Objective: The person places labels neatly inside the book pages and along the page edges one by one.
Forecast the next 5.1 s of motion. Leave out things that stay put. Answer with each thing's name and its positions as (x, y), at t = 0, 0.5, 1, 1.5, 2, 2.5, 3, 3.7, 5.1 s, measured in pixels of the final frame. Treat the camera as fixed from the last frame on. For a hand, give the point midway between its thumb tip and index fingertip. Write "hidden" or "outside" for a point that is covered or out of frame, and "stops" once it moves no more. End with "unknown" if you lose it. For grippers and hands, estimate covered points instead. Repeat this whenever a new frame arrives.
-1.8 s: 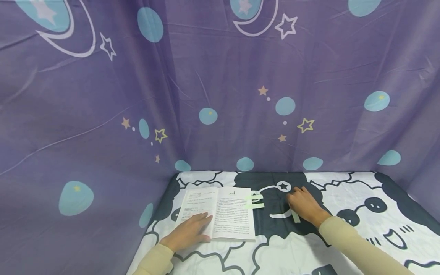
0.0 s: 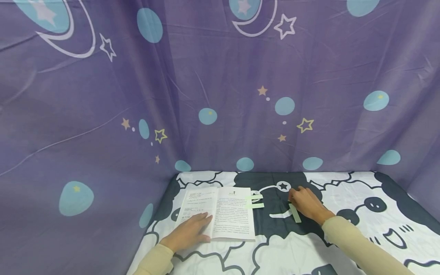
pale green sticky label: (291, 202) (288, 202) (281, 201) (271, 205) (264, 207) (254, 212) (249, 213) (248, 215) (256, 216)
right hand: (286, 199) (283, 201) (278, 202) (267, 205) (259, 208) (249, 210) (244, 215) (243, 219) (261, 210)

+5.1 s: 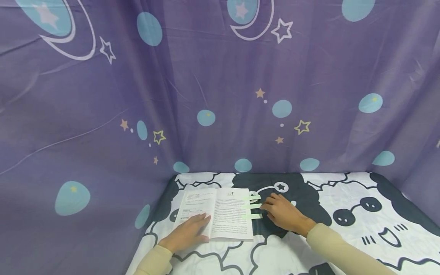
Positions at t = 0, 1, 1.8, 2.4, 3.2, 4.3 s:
right hand: (259, 210) (290, 218) (289, 219) (287, 213) (284, 206) (284, 203)

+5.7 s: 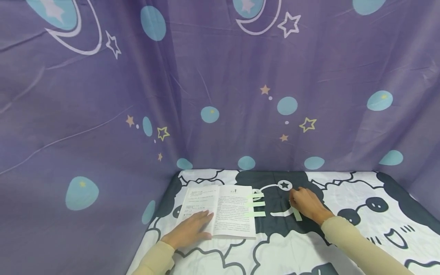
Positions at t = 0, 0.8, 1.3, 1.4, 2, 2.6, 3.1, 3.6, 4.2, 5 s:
pale green sticky label: (292, 202) (289, 202) (282, 202) (280, 202) (271, 206) (263, 210) (256, 216) (250, 222) (249, 224) (248, 225)
right hand: (287, 199) (284, 201) (279, 203) (277, 203) (267, 206) (260, 209) (250, 216) (245, 221) (245, 226) (248, 233)

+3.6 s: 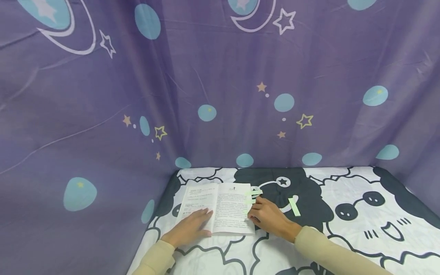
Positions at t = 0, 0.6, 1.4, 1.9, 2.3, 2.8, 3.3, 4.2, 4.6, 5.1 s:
pale green sticky label: (255, 211) (255, 211) (255, 211) (255, 211) (255, 211) (255, 211) (255, 211) (257, 211) (256, 211) (236, 198)
pale green sticky label: (250, 219) (248, 221) (247, 223) (250, 223) (257, 223) (257, 223) (257, 223) (258, 222) (256, 222) (236, 205)
right hand: (244, 218) (244, 223) (247, 230) (245, 223) (259, 209) (278, 203) (286, 210) stops

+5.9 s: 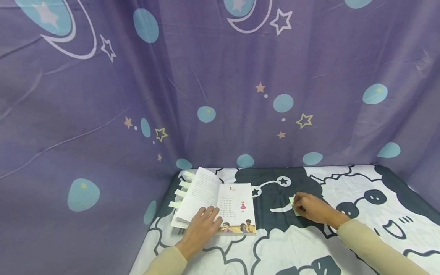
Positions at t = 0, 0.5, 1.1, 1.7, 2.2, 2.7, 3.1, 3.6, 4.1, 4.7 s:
pale green sticky label: (182, 194) (178, 202) (178, 211) stops
pale green sticky label: (177, 205) (173, 213) (174, 222) stops
right hand: (290, 210) (286, 206) (287, 202) (288, 201) (289, 200) (287, 200) (286, 198) (287, 197) stops

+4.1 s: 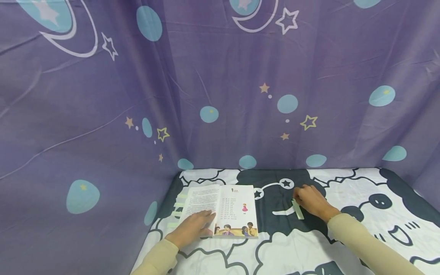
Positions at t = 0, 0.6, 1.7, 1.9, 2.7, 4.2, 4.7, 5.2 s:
pale green sticky label: (295, 200) (293, 197) (270, 189) (264, 189) (251, 188) (247, 190) (250, 190) (256, 190)
right hand: (291, 197) (289, 196) (266, 189) (260, 188) (246, 189) (245, 194) (248, 197) (263, 200)

